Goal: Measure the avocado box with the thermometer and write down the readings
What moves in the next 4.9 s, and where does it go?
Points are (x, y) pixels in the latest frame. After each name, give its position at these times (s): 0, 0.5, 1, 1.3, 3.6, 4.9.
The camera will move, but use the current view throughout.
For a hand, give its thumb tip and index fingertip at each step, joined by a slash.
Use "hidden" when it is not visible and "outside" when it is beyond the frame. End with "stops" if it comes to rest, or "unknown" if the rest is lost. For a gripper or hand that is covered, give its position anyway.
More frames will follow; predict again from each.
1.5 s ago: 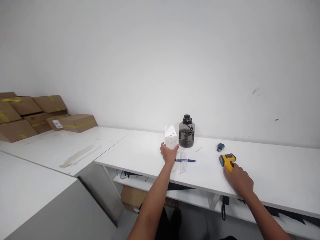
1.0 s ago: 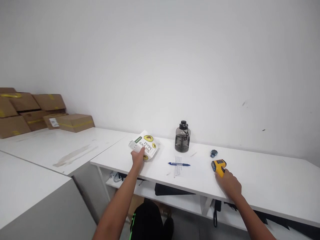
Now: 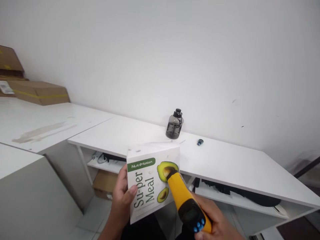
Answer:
white Super Meal avocado box: (153, 180) (155, 178) (155, 178) (155, 177) (161, 170) (146, 134)
yellow infrared thermometer: (187, 203) (188, 206) (188, 206) (188, 210) hidden hidden
left hand: (137, 181)/(134, 161) (140, 189)/(135, 163) (141, 191)/(135, 164) (139, 193)/(133, 162) (152, 168)/(148, 155) (150, 145)/(137, 137)

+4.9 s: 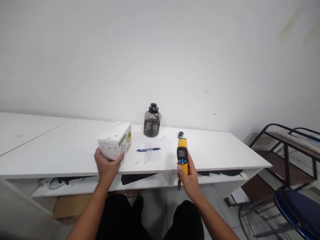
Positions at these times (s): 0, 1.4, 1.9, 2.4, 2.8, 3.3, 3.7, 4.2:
blue pen: (149, 149) (149, 149) (149, 146) (156, 147) (161, 148) stops
left hand: (124, 152)/(104, 146) (117, 150)/(92, 145) (146, 173)/(147, 163) (149, 170)/(150, 162) stops

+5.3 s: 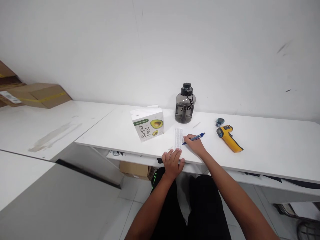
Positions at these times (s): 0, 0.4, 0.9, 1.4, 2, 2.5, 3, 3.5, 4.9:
white Super Meal avocado box: (148, 123) (148, 123) (148, 123) (148, 123) (148, 123) (148, 123) (148, 123) (148, 124) (174, 184)
yellow infrared thermometer: (229, 138) (229, 138) (229, 138) (229, 138) (229, 138) (229, 138) (229, 138) (226, 133) (207, 222)
blue pen: (194, 139) (195, 138) (194, 139) (195, 138) (193, 139) (181, 132) (185, 131) stops
left hand: (182, 158)/(181, 150) (182, 158)/(181, 150) (182, 158)/(181, 150) (182, 158)/(181, 150) (182, 158)/(181, 150) (182, 158)/(181, 150) (181, 155)/(181, 150) (153, 138)/(134, 134) (172, 197)/(160, 177)
right hand: (184, 136)/(186, 143) (185, 136)/(187, 143) (185, 136)/(188, 143) (186, 135)/(188, 142) (188, 133)/(187, 130) (191, 134)/(188, 129) (210, 131)/(210, 127) (221, 136)/(228, 135) (209, 233)/(202, 209)

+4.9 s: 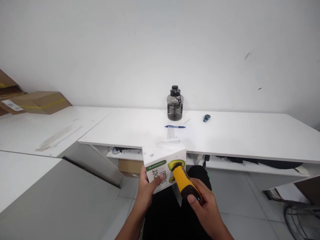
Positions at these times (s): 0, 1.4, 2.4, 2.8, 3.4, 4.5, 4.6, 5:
white Super Meal avocado box: (164, 165) (166, 170) (167, 170) (167, 170) (139, 145) (130, 124) stops
yellow infrared thermometer: (186, 184) (186, 190) (187, 192) (187, 191) (196, 182) (198, 177) (197, 177) (213, 149)
left hand: (162, 174)/(153, 163) (162, 183)/(154, 168) (162, 183)/(153, 168) (162, 184)/(154, 168) (139, 151)/(131, 148) (138, 132)/(124, 132) stops
right hand: (188, 192)/(185, 180) (188, 203)/(186, 187) (188, 205)/(190, 186) (187, 205)/(190, 185) (211, 175)/(190, 173) (207, 170)/(194, 173) (206, 170)/(193, 173) (220, 139)/(209, 143)

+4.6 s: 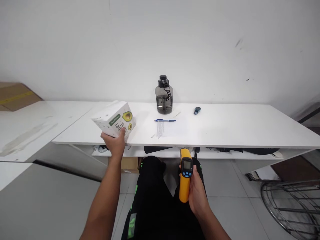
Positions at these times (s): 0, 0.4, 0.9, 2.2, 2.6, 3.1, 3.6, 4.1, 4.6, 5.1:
yellow infrared thermometer: (186, 172) (202, 143) (194, 120) (199, 124) stops
blue pen: (165, 121) (165, 121) (165, 121) (172, 125) stops
right hand: (195, 165)/(183, 168) (209, 132)/(199, 137) (196, 117)/(202, 115) (163, 126)/(166, 131) (163, 126)/(166, 132) (163, 126)/(165, 132) (163, 126)/(165, 132) (163, 126)/(167, 131) (164, 126)/(168, 131) (164, 122)/(165, 128)

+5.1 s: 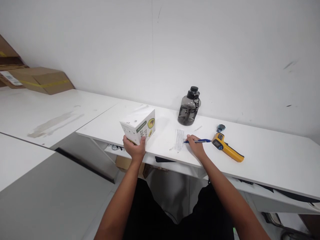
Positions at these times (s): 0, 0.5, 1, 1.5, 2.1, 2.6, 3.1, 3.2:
white Super Meal avocado box: (138, 124) (139, 124) (138, 124) (139, 124) (139, 124) (139, 126) (170, 196) (172, 198)
yellow infrared thermometer: (226, 147) (226, 147) (226, 147) (226, 147) (222, 145) (220, 147) (212, 222) (213, 225)
blue pen: (198, 141) (195, 142) (182, 135) (182, 133) (192, 148) stops
left hand: (144, 137)/(126, 133) (143, 137)/(126, 133) (143, 137)/(125, 133) (143, 136)/(126, 133) (144, 135)/(126, 132) (143, 138)/(130, 135) (158, 218)/(147, 184) (161, 224)/(148, 188)
right hand: (188, 135)/(186, 142) (188, 135)/(188, 132) (192, 139)/(189, 131) (194, 137)/(191, 130) (220, 149)/(226, 140) (219, 152)/(222, 148) outside/(208, 212) outside/(210, 212)

